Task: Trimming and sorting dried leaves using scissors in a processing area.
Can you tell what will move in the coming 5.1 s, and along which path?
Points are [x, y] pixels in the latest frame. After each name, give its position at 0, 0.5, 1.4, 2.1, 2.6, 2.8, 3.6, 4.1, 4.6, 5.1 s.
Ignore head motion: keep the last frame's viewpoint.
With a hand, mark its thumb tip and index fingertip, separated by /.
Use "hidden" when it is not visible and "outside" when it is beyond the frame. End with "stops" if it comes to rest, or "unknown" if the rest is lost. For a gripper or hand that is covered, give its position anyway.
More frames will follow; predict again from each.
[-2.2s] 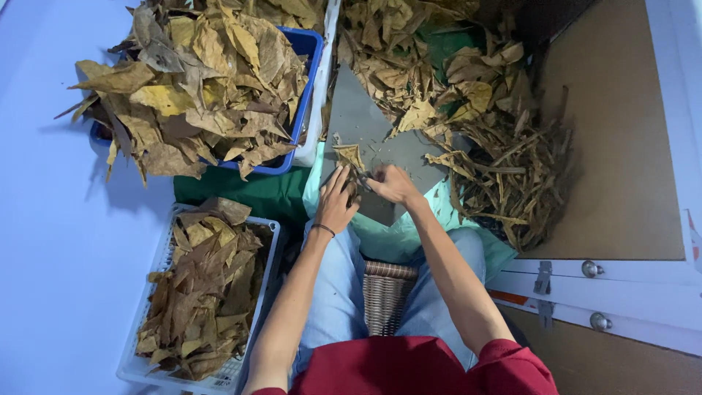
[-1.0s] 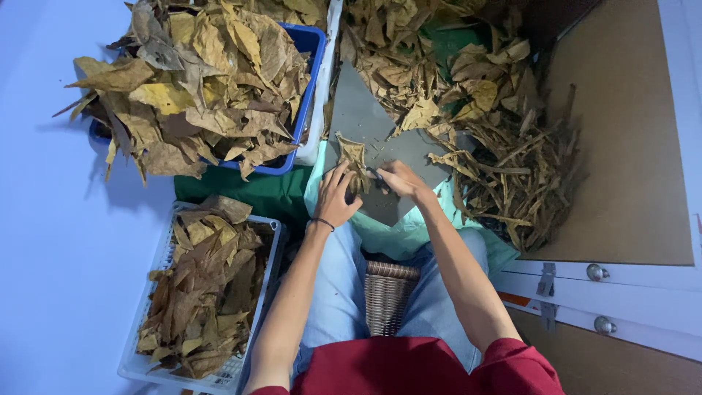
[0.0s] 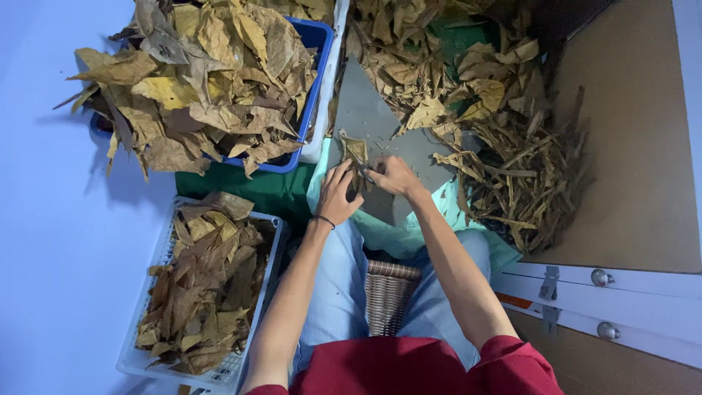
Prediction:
black-handled scissors: [364, 169] [359, 166] [353, 159] [358, 146] [382, 213] [382, 218] [373, 213] [370, 209] [371, 209] [376, 210]
right hand: [369, 173]/[378, 179] [363, 168]/[373, 175] [360, 160]/[364, 171] [365, 153]/[370, 160] [381, 206]/[379, 221] [380, 218]/[382, 233] [373, 213]/[376, 231] [373, 210]/[375, 224] [374, 207]/[374, 225] [373, 203]/[373, 218]

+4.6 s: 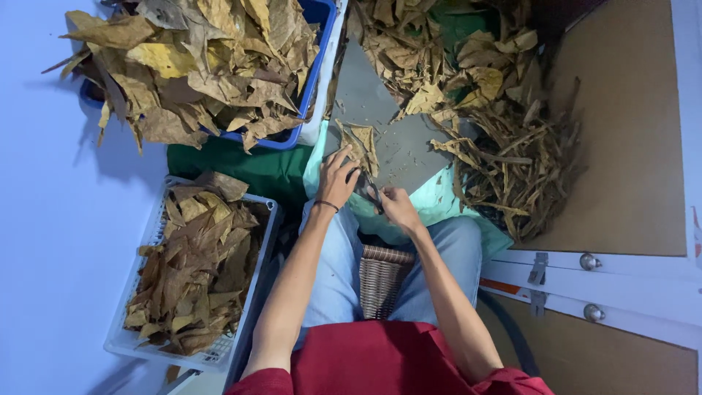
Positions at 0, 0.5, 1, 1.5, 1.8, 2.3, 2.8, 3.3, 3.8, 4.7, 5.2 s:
black-handled scissors: [371, 191] [376, 192] [373, 188] [375, 187] [372, 185] [371, 180] [374, 172] [374, 165] [374, 164] [373, 159] [373, 157]
tan dried leaf: [363, 144] [363, 143] [362, 144] [362, 143] [362, 143] [362, 142] [361, 132] [359, 127] [358, 126] stops
right hand: [373, 189]/[373, 207] [373, 185]/[372, 201] [374, 188]/[373, 200] [377, 185]/[373, 199] [372, 187]/[375, 197] [372, 183]/[376, 190] [376, 171]/[379, 178] [378, 166]/[381, 173] [379, 171]/[390, 174] [379, 165]/[388, 163] [377, 163]/[385, 160]

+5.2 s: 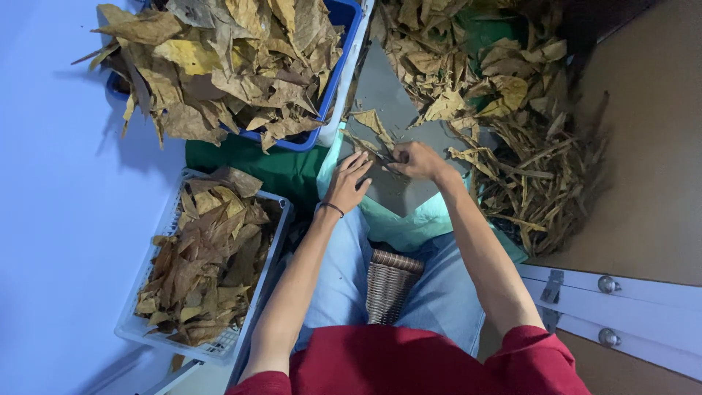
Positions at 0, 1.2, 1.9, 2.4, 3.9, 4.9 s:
black-handled scissors: [387, 160] [374, 155] [365, 148] [361, 145] [384, 154] [436, 177]
tan dried leaf: [372, 123] [369, 119] [364, 112] [361, 109] [360, 114] [362, 115]
thin leaf stem: [364, 144] [363, 145] [377, 161] stops
left hand: [371, 177]/[373, 159] [375, 175]/[372, 159] [370, 179]/[373, 162] [371, 177]/[374, 162] [372, 177]/[373, 161] [367, 148]/[350, 135]
right hand: [392, 166]/[399, 163] [382, 162]/[389, 163] [374, 155]/[384, 155] [370, 151]/[377, 151] [387, 152]/[390, 159] [385, 135]/[388, 133]

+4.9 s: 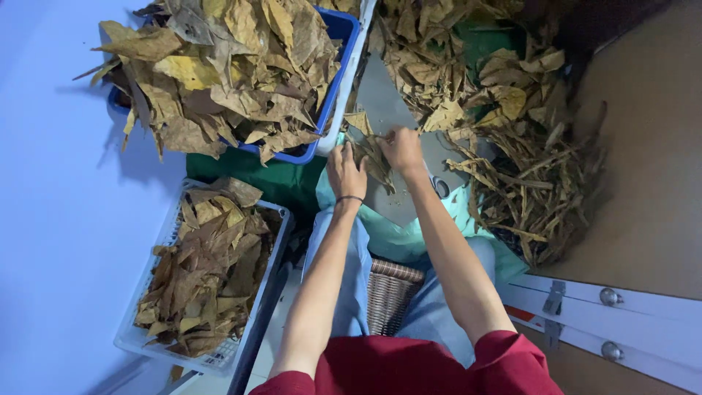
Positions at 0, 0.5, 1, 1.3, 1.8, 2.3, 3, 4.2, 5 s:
tan dried leaf: [360, 124] [382, 116] [405, 114] [402, 107] outside [200, 4] hidden hidden hidden
thin leaf stem: [376, 169] [376, 169] [376, 169] [376, 169] [376, 169] [376, 169] [363, 167] [582, 180] hidden
left hand: [365, 156]/[348, 144] [362, 154]/[358, 154] [378, 137]/[376, 133] [395, 100]/[390, 96] outside [197, 21]/outside outside [397, 156]/[397, 131] [416, 82]/[415, 67]
right hand: [383, 143]/[386, 142] [396, 134]/[393, 137] [413, 134]/[413, 138] [409, 119]/[409, 123] outside/[299, 1] [223, 25]/[234, 25] [369, 176]/[373, 152] [563, 188]/[579, 184] [474, 86]/[479, 80]

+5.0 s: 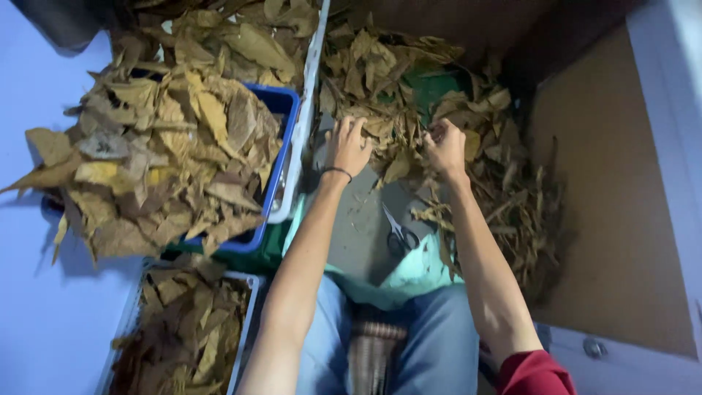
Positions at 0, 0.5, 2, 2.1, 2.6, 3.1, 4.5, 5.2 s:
folded brown dried leaf: hidden hidden [349, 223] [352, 224] [353, 234] [342, 245] [333, 227] [345, 221]
left hand: [368, 138]/[365, 123] [393, 90]/[391, 74] [343, 223]/[333, 216] [339, 222]/[331, 218] [330, 233]/[331, 230] [333, 242]/[335, 238] [349, 239]/[355, 213] [350, 243]/[368, 219]
right hand: [425, 135]/[430, 128] [401, 77]/[399, 77] [349, 226]/[363, 221] [352, 222]/[367, 220] [369, 228]/[375, 234] [355, 242]/[351, 239] [351, 248]/[354, 221] [401, 243]/[411, 241]

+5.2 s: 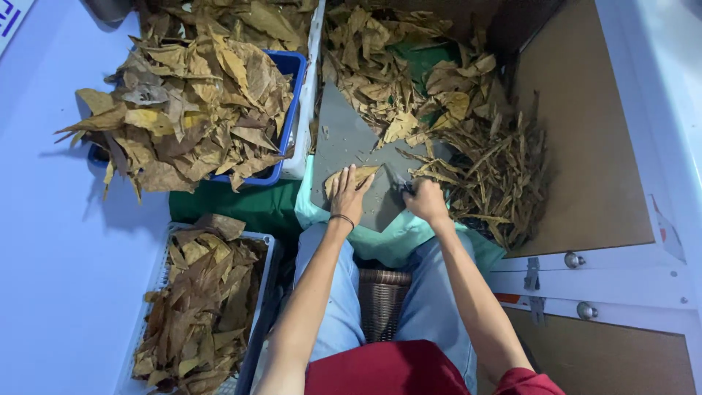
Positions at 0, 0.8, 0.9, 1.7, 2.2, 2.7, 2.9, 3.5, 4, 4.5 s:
black-handled scissors: [401, 184] [389, 183] [388, 182] [389, 188] [392, 178] [387, 192] [387, 192] [387, 192] [387, 192] [391, 187]
left hand: [356, 199]/[372, 175] [354, 194]/[373, 172] [355, 194]/[372, 173] [354, 192]/[374, 172] [355, 194]/[373, 174] [355, 196]/[373, 173] [355, 195]/[371, 174] [372, 183]/[371, 174] [368, 187]/[375, 176] [365, 188]/[369, 192]
right hand: [403, 195]/[412, 193] [385, 188]/[394, 193] [386, 190]/[395, 194] [389, 196]/[399, 192] [396, 186]/[406, 179] [398, 174]/[400, 172] [396, 177]/[397, 173] [507, 150]/[507, 149] [403, 196]/[405, 189] [389, 201]/[399, 198]

